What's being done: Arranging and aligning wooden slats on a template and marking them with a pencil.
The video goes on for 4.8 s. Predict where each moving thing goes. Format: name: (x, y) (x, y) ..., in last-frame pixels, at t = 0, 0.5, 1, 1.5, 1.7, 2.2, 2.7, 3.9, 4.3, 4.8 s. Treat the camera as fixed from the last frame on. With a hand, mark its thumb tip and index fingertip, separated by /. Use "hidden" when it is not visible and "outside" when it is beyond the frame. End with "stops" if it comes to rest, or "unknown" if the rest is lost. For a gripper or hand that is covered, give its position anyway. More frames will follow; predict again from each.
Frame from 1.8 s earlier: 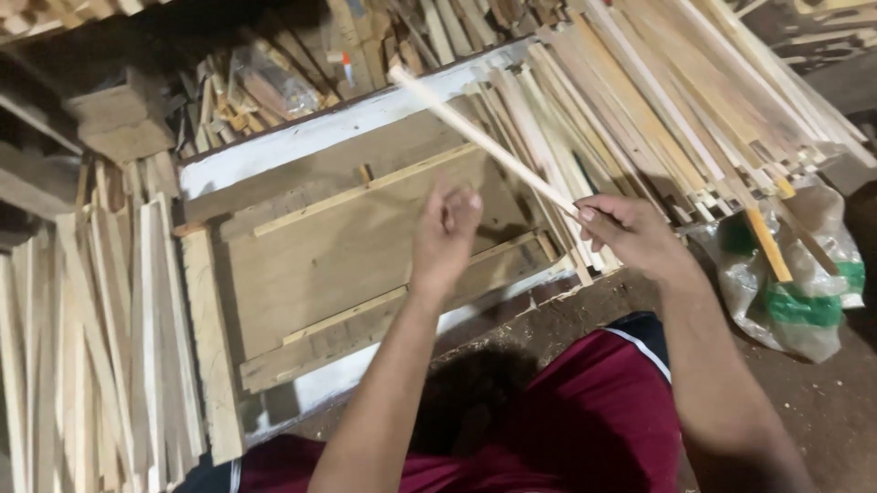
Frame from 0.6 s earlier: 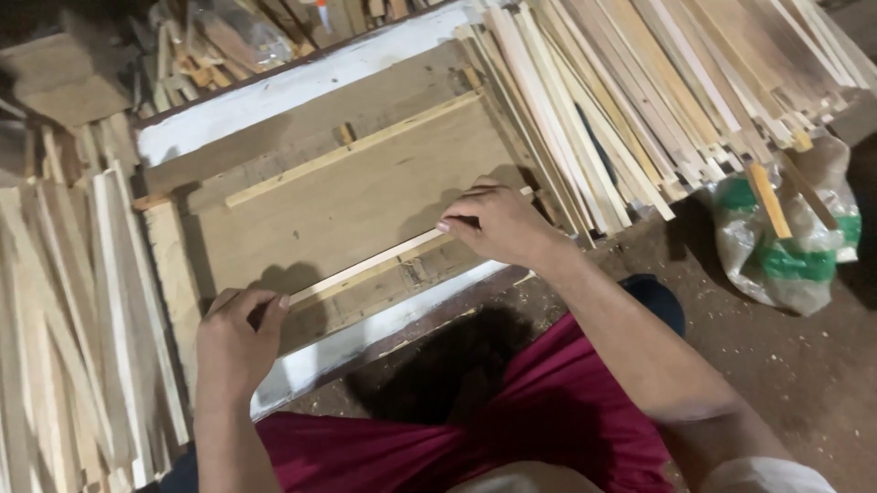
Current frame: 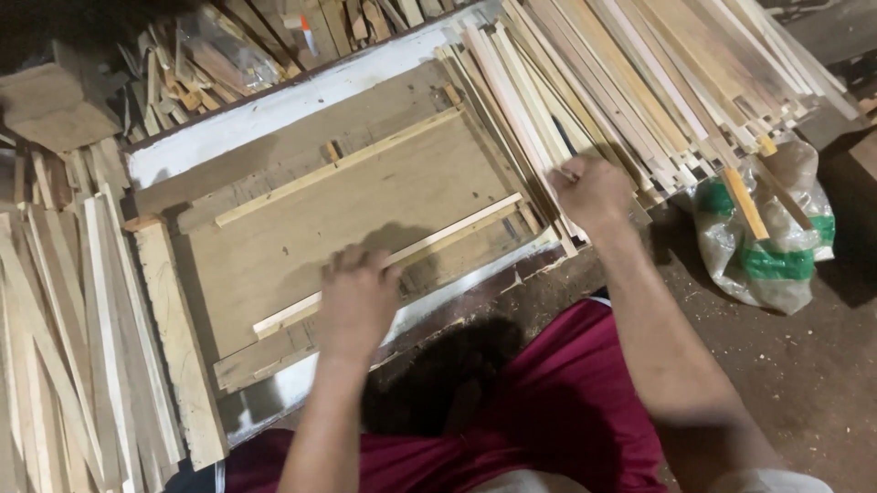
whitish wooden slat: hidden (541, 115) (401, 211) (367, 227) (361, 242) (362, 241) (449, 110) (381, 256) stops
left hand: (398, 270)/(386, 261) (432, 259)/(419, 241) (281, 210)/(262, 189) (246, 275)/(236, 279) (252, 294)/(239, 291) (245, 293)/(242, 288) (349, 248)/(340, 222) (319, 291)/(311, 284) (447, 238)/(439, 226) (457, 235)/(444, 222)
right hand: (552, 178)/(561, 173) (581, 159)/(583, 178) (521, 233)/(512, 209) (409, 224)/(400, 208) (402, 236)/(397, 220) (393, 237)/(393, 225) (388, 165)/(390, 162) (426, 229)/(419, 222) (573, 188)/(578, 191) (571, 178)/(586, 178)

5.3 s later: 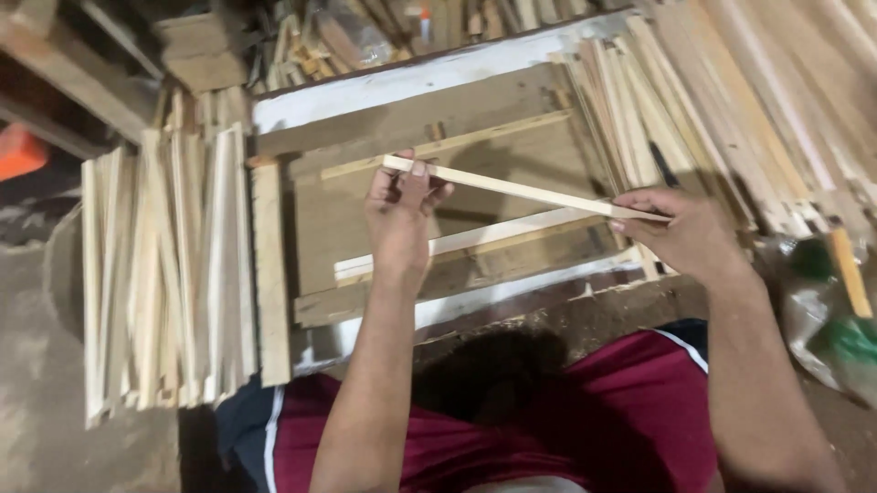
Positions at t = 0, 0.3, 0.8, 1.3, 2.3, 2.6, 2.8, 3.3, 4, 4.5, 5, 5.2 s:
cream wooden slat: (523, 190) (494, 193) (465, 222) (485, 223) (478, 227) stops
pale grey-streaked wooden slat: hidden hidden hidden hidden (576, 134) (547, 189) (532, 191) (445, 199) (474, 214) (480, 219) stops
light tan wooden slat: hidden hidden hidden hidden hidden hidden hidden hidden hidden hidden (654, 117) (564, 166)
left hand: (418, 169)/(416, 154) (364, 194)/(336, 185) (349, 239)/(334, 240) (397, 242)/(378, 240) (554, 196)/(523, 164) (513, 174)/(509, 157) (493, 190)/(490, 166) (323, 219)/(298, 219) (383, 237)/(368, 234) (577, 235)/(555, 206) (577, 215)/(558, 183) (511, 165)/(464, 133)
right hand: (623, 228)/(620, 203) (528, 203)/(523, 188) (491, 219)/(488, 213) (584, 186)/(583, 175) (660, 234)/(660, 221) (653, 248)/(654, 224) (616, 217)/(611, 199) (485, 203)/(481, 189) (552, 190)/(545, 181) (656, 208)/(666, 214) (680, 209)/(673, 200) (665, 213)/(652, 199)

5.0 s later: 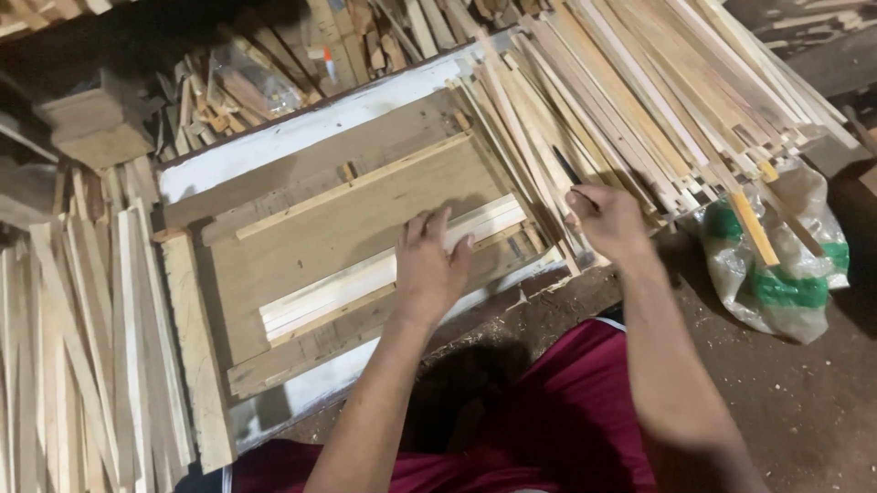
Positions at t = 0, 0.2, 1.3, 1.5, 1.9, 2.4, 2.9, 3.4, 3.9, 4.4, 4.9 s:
light tan wooden slat: (528, 126) (445, 192) (388, 250) stops
pale pink wooden slat: hidden hidden hidden hidden hidden hidden (538, 146) (413, 215) (367, 237) (378, 243) (379, 247)
left hand: (470, 236)/(449, 208) (384, 206)/(336, 183) (278, 311)/(272, 303) (294, 299)/(273, 293) (470, 250)/(442, 228) (475, 252)/(451, 223) (473, 257)/(453, 225) (326, 218)/(302, 200) (256, 299)/(236, 299) (262, 296)/(258, 296) (433, 250)/(418, 229)
right hand: (571, 205)/(564, 198) (547, 217)/(533, 206) (435, 227)/(431, 222) (465, 203)/(457, 196) (549, 220)/(562, 223) (555, 217)/(556, 215) (559, 176)/(565, 182) (508, 243)/(504, 220) (385, 236)/(383, 225) (404, 227)/(402, 225) (542, 212)/(548, 207)

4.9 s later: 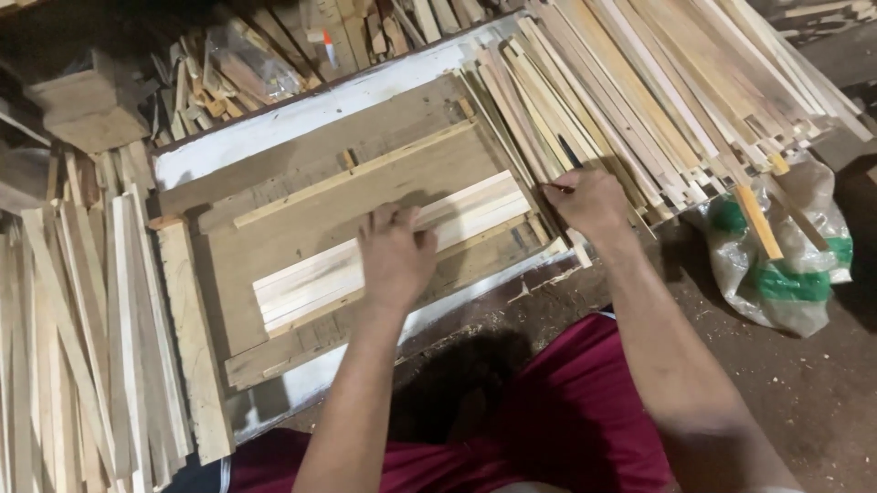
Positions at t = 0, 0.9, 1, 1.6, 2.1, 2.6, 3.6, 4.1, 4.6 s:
peach wooden slat: hidden (442, 196) (429, 200) (359, 226) (373, 228) (379, 221) stops
pinkish wooden slat: hidden hidden hidden hidden hidden hidden (433, 188) (353, 207) (376, 214)
left hand: (434, 234)/(417, 213) (356, 202)/(332, 177) (331, 212)/(297, 189) (253, 279)/(237, 278) (263, 279)/(258, 275) (416, 235)/(389, 210) (433, 195)/(426, 183) (252, 229)/(229, 226) (254, 270)/(248, 277)
right hand: (542, 197)/(548, 192) (530, 215)/(523, 186) (516, 209)/(508, 187) (391, 217)/(391, 212) (404, 213)/(407, 207) (549, 209)/(557, 206) (575, 243)/(555, 234) (458, 197)/(454, 180) (407, 206)/(408, 198)

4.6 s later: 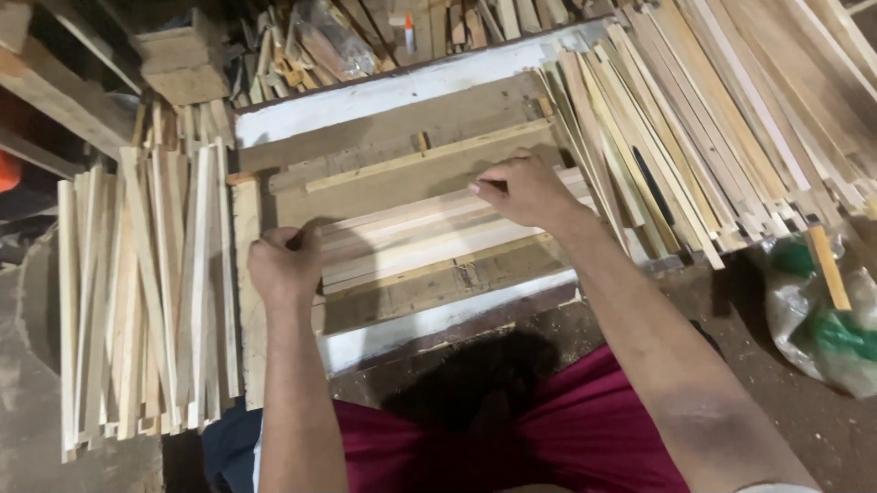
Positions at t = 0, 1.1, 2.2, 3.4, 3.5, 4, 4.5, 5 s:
pinkish tan wooden slat: hidden hidden (514, 192) (446, 191) stops
left hand: (316, 237)/(309, 243) (530, 219)/(509, 187) (496, 195)/(491, 172) (336, 224)/(320, 219) (347, 225)/(330, 218) (357, 227)/(335, 217) (358, 230)/(334, 221) (366, 231)/(336, 219)
right hand: (476, 196)/(477, 189) (619, 229)/(627, 229) (629, 244)/(625, 219) (498, 185)/(496, 178) (511, 181)/(509, 172) (618, 221)/(624, 217) (621, 223)/(628, 233) (627, 221)/(633, 239)

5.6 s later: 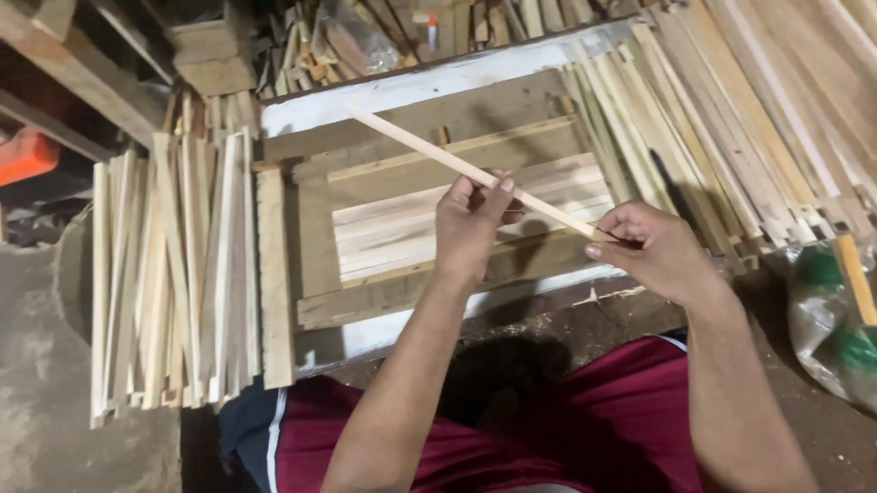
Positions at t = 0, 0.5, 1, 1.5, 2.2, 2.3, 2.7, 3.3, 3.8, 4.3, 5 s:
yellow-edged wooden slat: (480, 175) (469, 191) (430, 176) (456, 176) stops
cream wooden slat: hidden hidden hidden hidden hidden hidden hidden (525, 175) (501, 166) (443, 171) (453, 165)
left hand: (508, 182)/(503, 176) (396, 182)/(384, 164) (334, 208)/(316, 208) (335, 202)/(332, 201) (519, 208)/(502, 174) (544, 210)/(528, 174) (555, 207)/(537, 172) (510, 168)/(507, 150) (373, 161)/(349, 158) (331, 197)/(314, 197) (431, 199)/(399, 170)
right hand: (591, 257)/(600, 230) (573, 215)/(567, 192) (490, 170)/(488, 160) (494, 168)/(494, 162) (634, 220)/(638, 217) (623, 225)/(629, 223) (638, 227)/(641, 221) (648, 248)/(645, 226) (548, 176)/(545, 159) (470, 170)/(469, 165) (585, 138)/(582, 125)

